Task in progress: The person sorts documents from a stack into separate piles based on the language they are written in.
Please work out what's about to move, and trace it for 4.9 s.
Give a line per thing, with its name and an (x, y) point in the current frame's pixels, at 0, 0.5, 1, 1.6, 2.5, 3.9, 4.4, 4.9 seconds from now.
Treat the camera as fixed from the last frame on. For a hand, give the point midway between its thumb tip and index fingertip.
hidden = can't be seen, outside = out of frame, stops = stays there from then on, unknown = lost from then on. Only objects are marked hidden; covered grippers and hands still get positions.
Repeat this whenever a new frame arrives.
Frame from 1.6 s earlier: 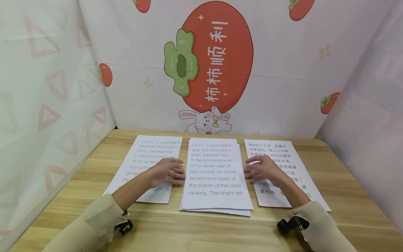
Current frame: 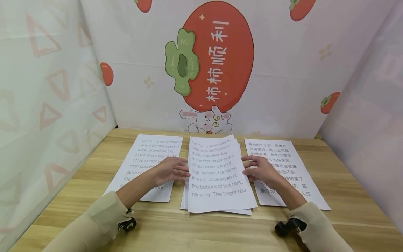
white sheet with English text: (218, 172) (217, 174) (213, 174) (209, 165) (189, 157) (166, 155) (159, 160) (152, 164)
left hand: (185, 163) (188, 169) (185, 170) (179, 163) (161, 152) (136, 154) (129, 158) (121, 160)
right hand: (243, 166) (242, 167) (240, 167) (237, 163) (218, 156) (197, 158) (190, 161) (181, 165)

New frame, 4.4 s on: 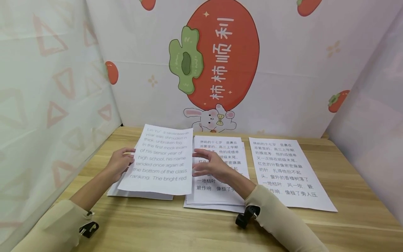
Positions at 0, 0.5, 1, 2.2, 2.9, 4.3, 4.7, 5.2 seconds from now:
white sheet with English text: (162, 158) (156, 162) stops
left hand: (133, 157) (125, 158) (123, 157) (160, 160) (179, 168) (184, 168) stops
right hand: (193, 160) (184, 164) (182, 168) (202, 166) (225, 161) (250, 159) stops

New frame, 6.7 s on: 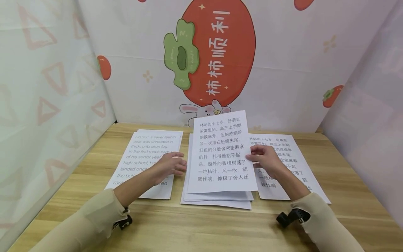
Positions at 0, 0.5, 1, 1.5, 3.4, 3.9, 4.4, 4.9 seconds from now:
white sheet with Chinese text: (221, 149) (224, 144) (237, 148) (253, 150) (284, 165) stops
left hand: (184, 160) (194, 152) (209, 152) (225, 154) (261, 166) (257, 164) (242, 163) (218, 160)
right hand: (247, 156) (251, 150) (266, 147) (281, 149) unknown

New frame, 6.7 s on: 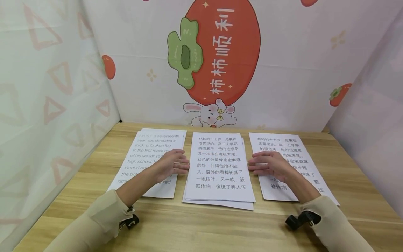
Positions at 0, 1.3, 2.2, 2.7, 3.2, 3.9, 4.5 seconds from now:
white sheet with Chinese text: (219, 164) (222, 166) (226, 166) (233, 168) (239, 165) (256, 159) (269, 162)
left hand: (183, 155) (190, 153) (197, 158) (203, 160) (207, 160) (222, 157) (236, 161)
right hand: (253, 158) (248, 161) (252, 160) (260, 165) (269, 166) (287, 159) (302, 161)

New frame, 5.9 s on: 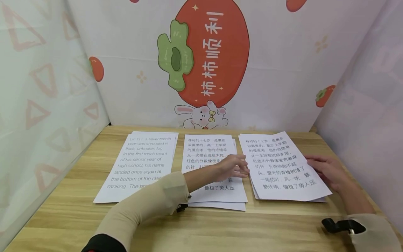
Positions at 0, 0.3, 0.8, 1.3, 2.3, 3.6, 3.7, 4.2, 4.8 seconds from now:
left hand: (246, 163) (247, 167) (243, 165) (216, 160) (183, 157) (179, 153) (180, 153) (187, 160) (185, 161)

